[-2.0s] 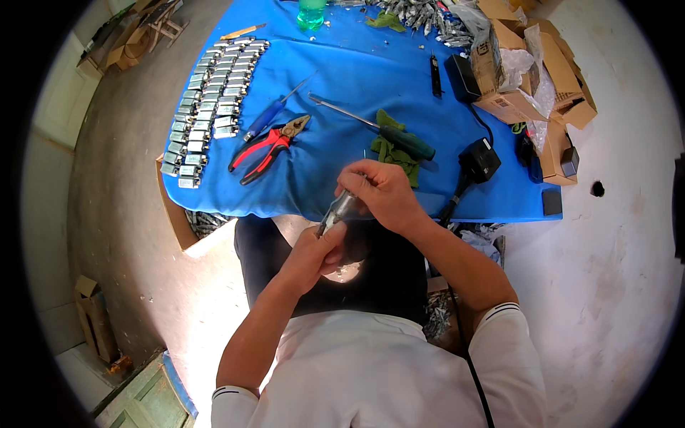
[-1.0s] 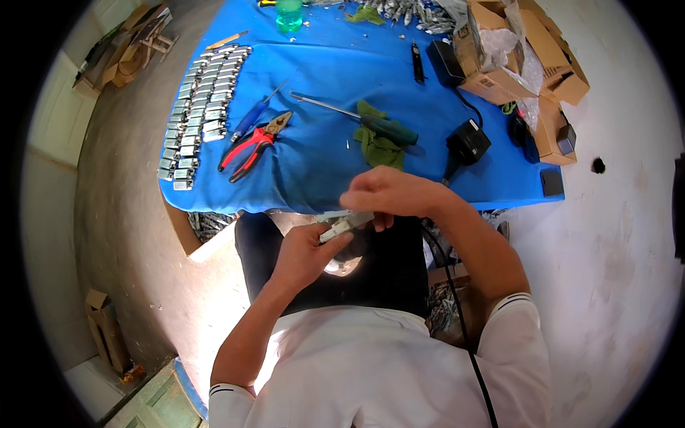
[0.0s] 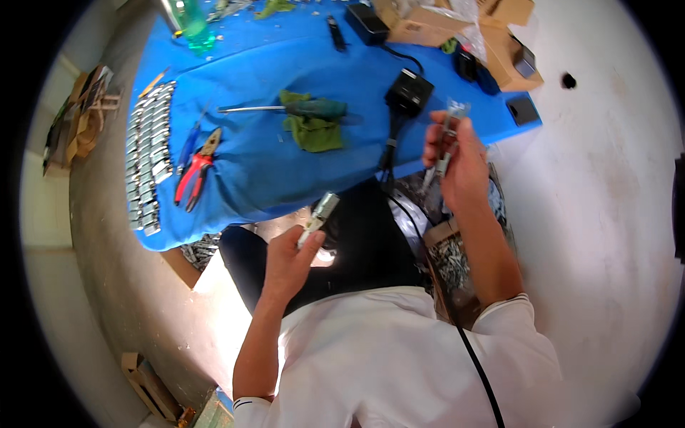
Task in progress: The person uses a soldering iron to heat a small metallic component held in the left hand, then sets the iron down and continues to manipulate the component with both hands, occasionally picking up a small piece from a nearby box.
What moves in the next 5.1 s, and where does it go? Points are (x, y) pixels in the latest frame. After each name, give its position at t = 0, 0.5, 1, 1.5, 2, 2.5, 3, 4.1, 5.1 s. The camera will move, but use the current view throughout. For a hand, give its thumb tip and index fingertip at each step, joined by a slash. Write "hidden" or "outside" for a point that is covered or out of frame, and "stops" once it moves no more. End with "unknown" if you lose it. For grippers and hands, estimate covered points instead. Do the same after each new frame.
white plastic lever piece: (309, 230) (335, 234) (352, 250) (350, 277) (353, 279) (360, 274) (335, 271) (317, 279) (317, 272)
small silver metal housing: (325, 207) (347, 219) (366, 236) (366, 270) (376, 277) (379, 267) (355, 261) (343, 268) (340, 264)
long metal bracket: (446, 141) (484, 254) hidden hidden hidden hidden hidden hidden hidden
left hand: (320, 234)/(314, 246) (340, 238)/(329, 258) (359, 253)/(345, 270) (362, 282)/(344, 291) (361, 280)/(347, 292) (355, 264)/(355, 288) (327, 267)/(336, 282) (329, 283)/(325, 284) (319, 270)/(320, 286)
right hand: (467, 119)/(436, 115) (494, 249)/(487, 250) (443, 273)/(440, 276) (393, 281)/(401, 266) (377, 283)/(377, 272) (381, 268)/(373, 266) (355, 267)/(351, 255) (350, 272)/(343, 260) (335, 271)/(341, 255)

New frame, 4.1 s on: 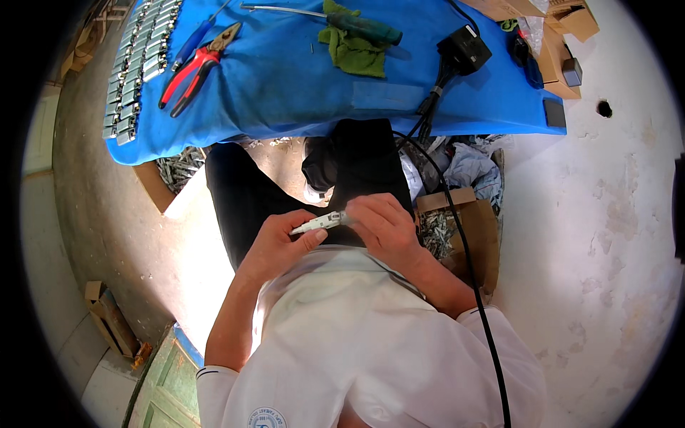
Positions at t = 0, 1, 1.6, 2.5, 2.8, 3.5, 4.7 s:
white plastic lever piece: (311, 225) (314, 216) (317, 224) (323, 222) (320, 226) (315, 215) (323, 206)
small silver metal housing: (346, 217) (343, 211) (340, 217) (347, 217) (343, 222) (345, 216) (345, 200)
left hand: (326, 232)/(319, 231) (318, 214)/(313, 233) (318, 223)/(314, 243) (319, 223)/(316, 243) (327, 226)/(313, 243) (312, 207)/(300, 238) (316, 203)/(305, 235)
right hand: (353, 224)/(351, 207) (336, 219)/(348, 201) (343, 214)/(340, 219) (341, 204)/(362, 230) (338, 209)/(358, 231) (337, 197)/(356, 228) (347, 180)/(352, 210)

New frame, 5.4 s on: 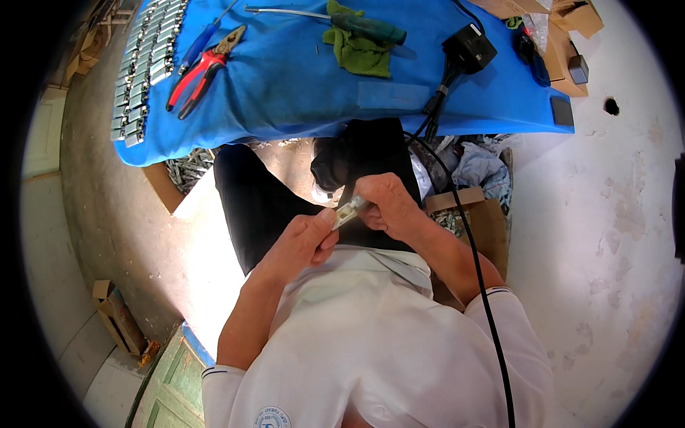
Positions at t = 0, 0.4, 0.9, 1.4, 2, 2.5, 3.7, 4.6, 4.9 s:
white plastic lever piece: (340, 217) (332, 212) (328, 206) (327, 212) (341, 213) (342, 215) (340, 206) (351, 209) (336, 213)
small silver metal housing: (359, 203) (349, 197) (347, 188) (340, 200) (350, 199) (354, 195) (348, 191) (360, 193) (350, 201)
left hand: (332, 207)/(320, 246) (319, 201)/(318, 242) (320, 206)/(315, 242) (320, 214)/(319, 242) (336, 220)/(329, 252) (350, 222)/(334, 247) (344, 213)/(329, 242) (354, 216)/(335, 244) (344, 217)/(329, 245)
right hand: (359, 181)/(365, 206) (345, 175)/(354, 206) (351, 164)/(355, 205) (343, 219)/(335, 196) (351, 178)/(352, 204) (342, 184)/(364, 205) (345, 174)/(355, 201) (360, 175)/(368, 197) (357, 179)/(361, 198)

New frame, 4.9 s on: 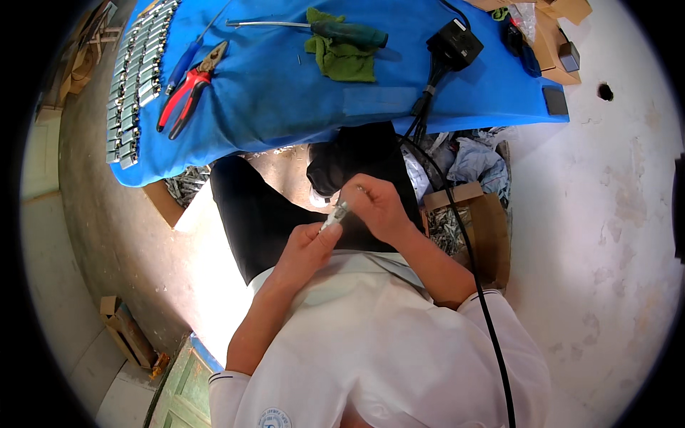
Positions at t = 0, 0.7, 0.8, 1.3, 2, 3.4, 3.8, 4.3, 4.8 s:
white plastic lever piece: (331, 220) (337, 220) (334, 220) (312, 240) (312, 226) (329, 232) (331, 235) (317, 209) (315, 212)
small silver metal housing: (344, 208) (351, 203) (352, 202) (346, 224) (345, 212) (352, 220) (356, 223) (333, 194) (330, 192)
left hand: (339, 224)/(326, 253) (346, 228)/(333, 251) (344, 227)/(331, 251) (325, 249)/(310, 250) (324, 229)/(315, 244) (332, 235)/(321, 256) (338, 238)/(327, 254) (316, 215)/(313, 239) (304, 204)/(317, 237)
right hand: (349, 186)/(354, 204) (356, 197)/(350, 203) (355, 197)/(350, 200) (351, 231)/(339, 216) (344, 225)/(343, 204) (351, 231)/(343, 216) (356, 232)/(348, 218) (336, 200)/(325, 192) (333, 186)/(322, 188)

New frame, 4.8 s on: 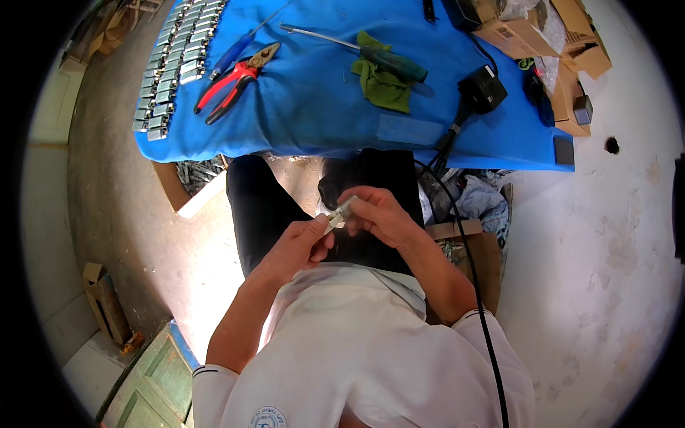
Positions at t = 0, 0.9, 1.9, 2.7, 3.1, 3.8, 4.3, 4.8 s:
white plastic lever piece: (332, 223) (322, 222) (337, 212) (332, 199) (332, 198) (335, 195) (336, 207) (347, 211)
small silver metal housing: (348, 207) (337, 205) (347, 200) (338, 184) (338, 182) (347, 178) (352, 187) (361, 193)
left hand: (323, 213)/(329, 246) (313, 212)/(321, 245) (330, 211)/(332, 237) (325, 198)/(333, 226) (325, 196)/(333, 226) (340, 195)/(339, 222) (349, 203)/(341, 226) (360, 210)/(349, 232)
right hand: (352, 202)/(340, 202) (345, 196)/(333, 202) (351, 189)/(344, 193) (343, 163)/(336, 178) (342, 159)/(341, 180) (355, 155)/(346, 170) (349, 162)/(354, 185) (363, 175)/(374, 190)

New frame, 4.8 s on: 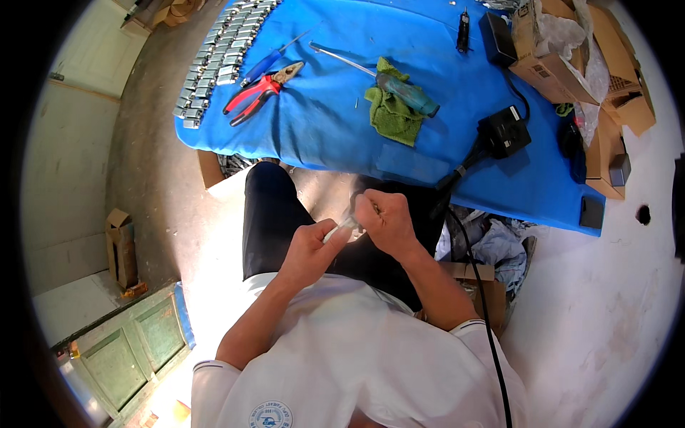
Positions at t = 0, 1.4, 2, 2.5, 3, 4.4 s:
white plastic lever piece: (337, 229) (332, 234) (324, 241) (329, 243) (329, 242) (319, 219)
small silver metal housing: (354, 215) (352, 228) (343, 239) (346, 241) (345, 240) (350, 228)
left hand: (347, 231)/(336, 248) (340, 239)/(326, 253) (329, 244)/(312, 256) (332, 248)/(315, 256) (332, 246)/(315, 258) (310, 213)/(318, 246)
right hand: (360, 199)/(369, 215) (360, 206)/(363, 224) (344, 250)/(353, 239) (339, 255)/(361, 247) (345, 251)/(354, 238) (366, 221)/(336, 221)

